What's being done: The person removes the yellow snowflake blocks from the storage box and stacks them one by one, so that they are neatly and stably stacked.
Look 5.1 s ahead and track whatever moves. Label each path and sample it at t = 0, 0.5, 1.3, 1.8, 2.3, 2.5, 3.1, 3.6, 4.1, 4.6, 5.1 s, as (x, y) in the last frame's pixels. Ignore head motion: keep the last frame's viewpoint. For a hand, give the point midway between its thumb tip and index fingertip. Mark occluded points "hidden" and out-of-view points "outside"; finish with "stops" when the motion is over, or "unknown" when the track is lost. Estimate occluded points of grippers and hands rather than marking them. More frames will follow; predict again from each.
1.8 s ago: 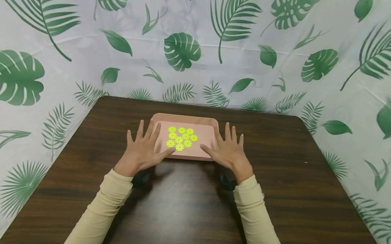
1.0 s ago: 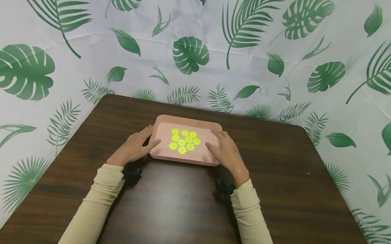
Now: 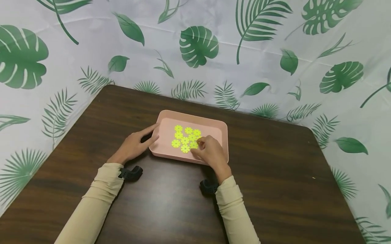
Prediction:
yellow snowflake block: (194, 145) (194, 146) (195, 144) (230, 139) (249, 149) (248, 151) stops
right hand: (196, 148) (195, 147) (196, 146) (230, 140) (250, 149) (250, 151) (250, 152) (230, 134) (203, 136) (202, 142) (201, 139)

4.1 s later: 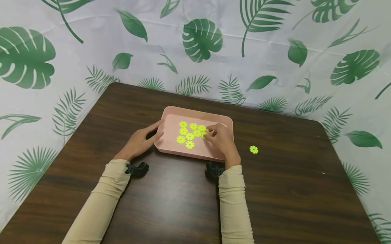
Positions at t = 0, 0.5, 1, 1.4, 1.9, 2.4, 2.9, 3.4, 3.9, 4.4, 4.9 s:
yellow snowflake block: (205, 134) (205, 134) (205, 134) (206, 134) (206, 135) (223, 129) (261, 144) (255, 147) stops
right hand: (208, 132) (207, 138) (206, 135) (206, 135) (206, 136) (223, 130) (261, 143) (256, 148) (256, 147) (255, 147) (253, 138)

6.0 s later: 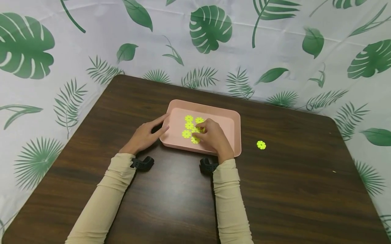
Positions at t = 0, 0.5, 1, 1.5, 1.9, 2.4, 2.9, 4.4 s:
yellow snowflake block: (195, 131) (195, 130) (195, 131) (195, 133) (197, 133) (210, 124) (267, 135) (262, 143)
right hand: (196, 131) (196, 131) (195, 130) (196, 132) (198, 134) (212, 127) (266, 136) (265, 144)

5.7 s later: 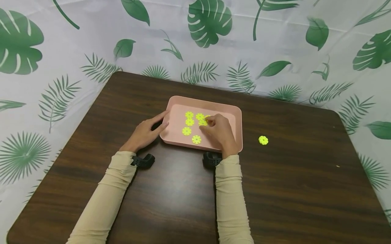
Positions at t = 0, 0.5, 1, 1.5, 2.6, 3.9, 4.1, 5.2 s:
yellow snowflake block: (203, 123) (203, 123) (203, 123) (202, 123) (203, 124) (266, 139) stops
right hand: (205, 124) (203, 125) (203, 124) (203, 124) (204, 125) (268, 139) (267, 139) (267, 133)

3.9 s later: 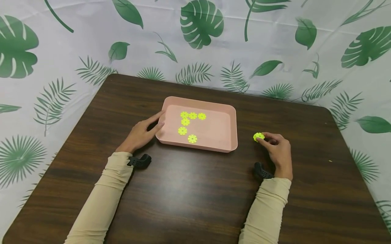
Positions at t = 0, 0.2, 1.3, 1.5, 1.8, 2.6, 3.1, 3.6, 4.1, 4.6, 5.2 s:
yellow snowflake block: (185, 121) (185, 121) (185, 121) (185, 121) (185, 121) (185, 121) (190, 124) (191, 125) (189, 125) (190, 125) (206, 116)
right hand: (261, 136) (261, 136) (261, 130) (249, 119) (212, 114) (187, 124) (192, 123) (193, 125) (192, 125) (191, 127) (208, 118)

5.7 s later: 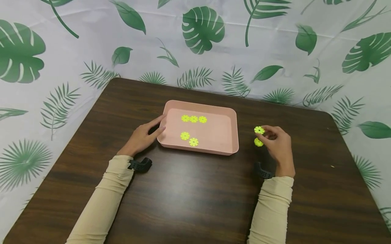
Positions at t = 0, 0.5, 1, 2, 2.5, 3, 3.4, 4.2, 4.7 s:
yellow snowflake block: (259, 130) (261, 139) (259, 141) stops
right hand: (259, 131) (263, 140) (261, 141) (251, 124) (208, 116) (195, 121) (191, 125) (200, 124) (199, 124)

